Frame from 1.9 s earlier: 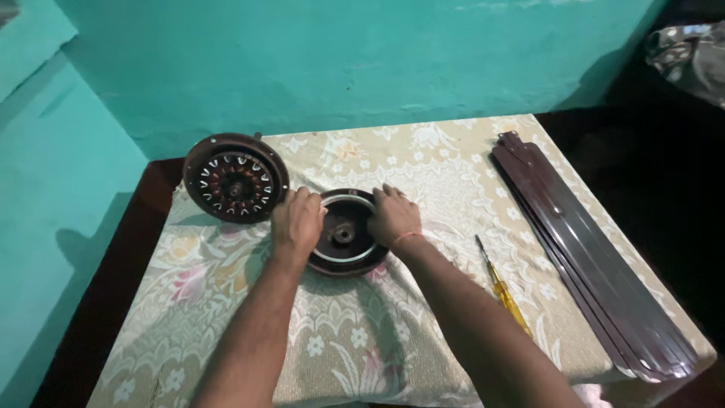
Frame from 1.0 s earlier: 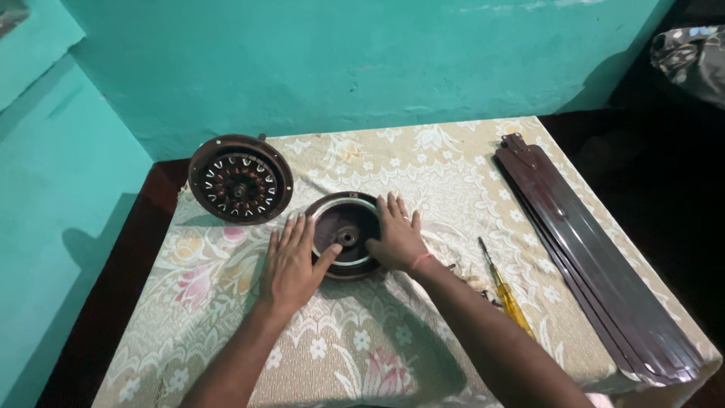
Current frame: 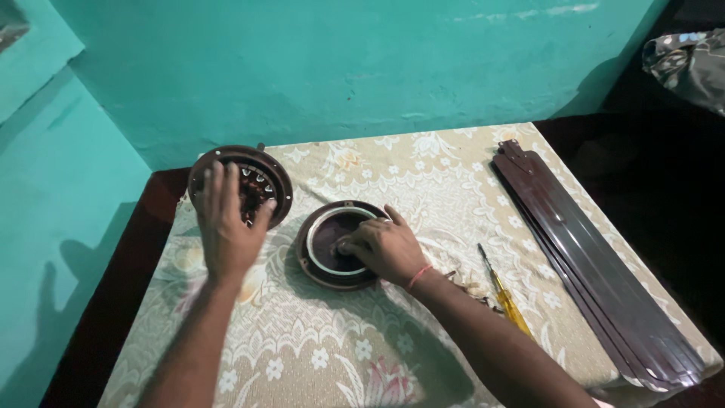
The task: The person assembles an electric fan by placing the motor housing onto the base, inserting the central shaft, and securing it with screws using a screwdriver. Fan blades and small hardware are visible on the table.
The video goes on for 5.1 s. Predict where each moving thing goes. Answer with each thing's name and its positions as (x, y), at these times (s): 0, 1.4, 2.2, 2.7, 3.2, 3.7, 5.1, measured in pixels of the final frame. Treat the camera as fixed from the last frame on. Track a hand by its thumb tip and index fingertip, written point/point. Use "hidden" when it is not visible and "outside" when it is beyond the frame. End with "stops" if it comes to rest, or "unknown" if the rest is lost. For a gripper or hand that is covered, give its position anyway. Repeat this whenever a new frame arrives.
round lower motor housing with silver ring: (339, 244) (350, 250) (350, 250) (350, 250) (350, 250) (350, 250) (348, 281)
upper motor housing with stator and shaft: (247, 185) (250, 185) (258, 193) (261, 203) (299, 200) (332, 211) (347, 235)
left hand: (272, 202)/(228, 166) (205, 199)/(227, 209) (242, 234)/(239, 223) (244, 238)/(236, 226) (271, 238)/(251, 216) (302, 241)/(287, 221) (306, 287)/(310, 254)
right hand: (348, 252)/(350, 246) (298, 184)/(300, 170) (303, 186)/(301, 180) (298, 211)/(307, 197) (335, 208)/(350, 197) (365, 210)/(372, 195) (389, 233)/(375, 235)

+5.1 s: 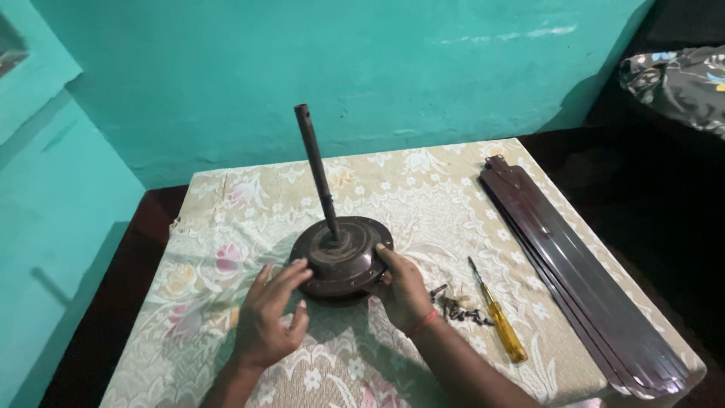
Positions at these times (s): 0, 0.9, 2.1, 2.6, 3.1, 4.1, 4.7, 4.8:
round lower motor housing with silver ring: (342, 297) (341, 295) (366, 272) (352, 293) (348, 297) (344, 298) stops
left hand: (300, 304)/(304, 271) (335, 220)/(327, 223) (331, 222)/(325, 222) (334, 225)/(325, 232) (338, 225)/(327, 231) stops
right hand: (381, 248)/(368, 251) (380, 285)/(379, 252) (395, 240)/(386, 240) (393, 242)/(383, 235) (391, 242)/(381, 235) (388, 249)/(381, 231) stops

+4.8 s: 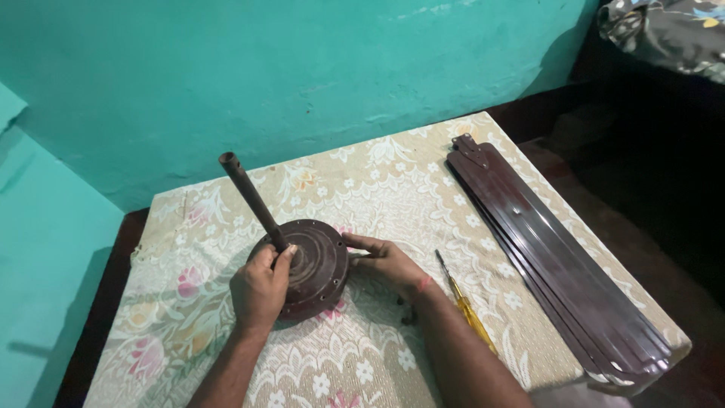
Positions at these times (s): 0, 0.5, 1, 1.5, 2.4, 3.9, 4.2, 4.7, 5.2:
round lower motor housing with silver ring: (317, 313) (314, 307) (301, 311) (302, 307) (299, 305) stops
left hand: (292, 248)/(283, 254) (306, 284)/(256, 246) (301, 323)/(233, 259) (299, 317)/(232, 256) (292, 316)/(238, 255) (297, 313)/(238, 256) (297, 314)/(247, 254) (297, 313)/(233, 258) (290, 307)/(234, 255)
right hand: (350, 262)/(340, 235) (349, 266)/(343, 239) (339, 302)/(344, 225) (336, 298)/(342, 232) (336, 295)/(348, 232) (348, 274)/(346, 237) (410, 270)/(405, 256) (425, 309)/(419, 287) (435, 283)/(431, 270)

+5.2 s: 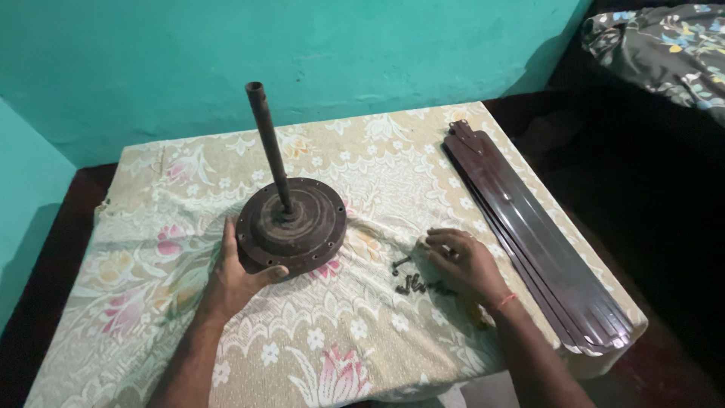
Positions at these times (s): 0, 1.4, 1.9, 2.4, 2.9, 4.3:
small metal bolt: (401, 262) (405, 259) (390, 250) (278, 225) (261, 205) (273, 210)
small beige hardware packet: (421, 244) (430, 230) (422, 230) stops
left hand: (284, 273)/(224, 218) (403, 258)/(399, 256) (383, 250)/(378, 250) (271, 225)/(271, 219) (256, 201)/(252, 193) (265, 206)/(265, 198)
right hand: (429, 259)/(425, 247) (453, 238)/(449, 231) (422, 264)/(422, 257) (399, 271)/(397, 264) (297, 204)/(297, 195) (295, 205)/(292, 194)

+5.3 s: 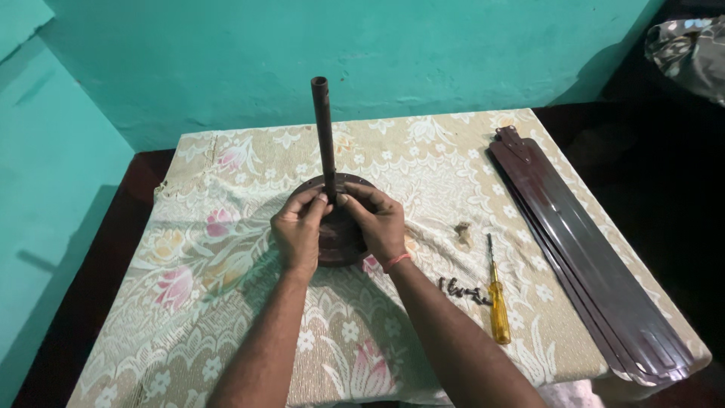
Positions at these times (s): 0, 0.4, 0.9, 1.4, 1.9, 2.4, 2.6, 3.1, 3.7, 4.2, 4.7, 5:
right hand: (346, 200)/(345, 187) (345, 201)/(345, 187) (344, 203)/(346, 187) (343, 206)/(349, 187) (348, 207)/(348, 191) (348, 209)/(352, 188) (349, 209)/(352, 186) (348, 209)/(348, 190) (355, 208)/(347, 193) stops

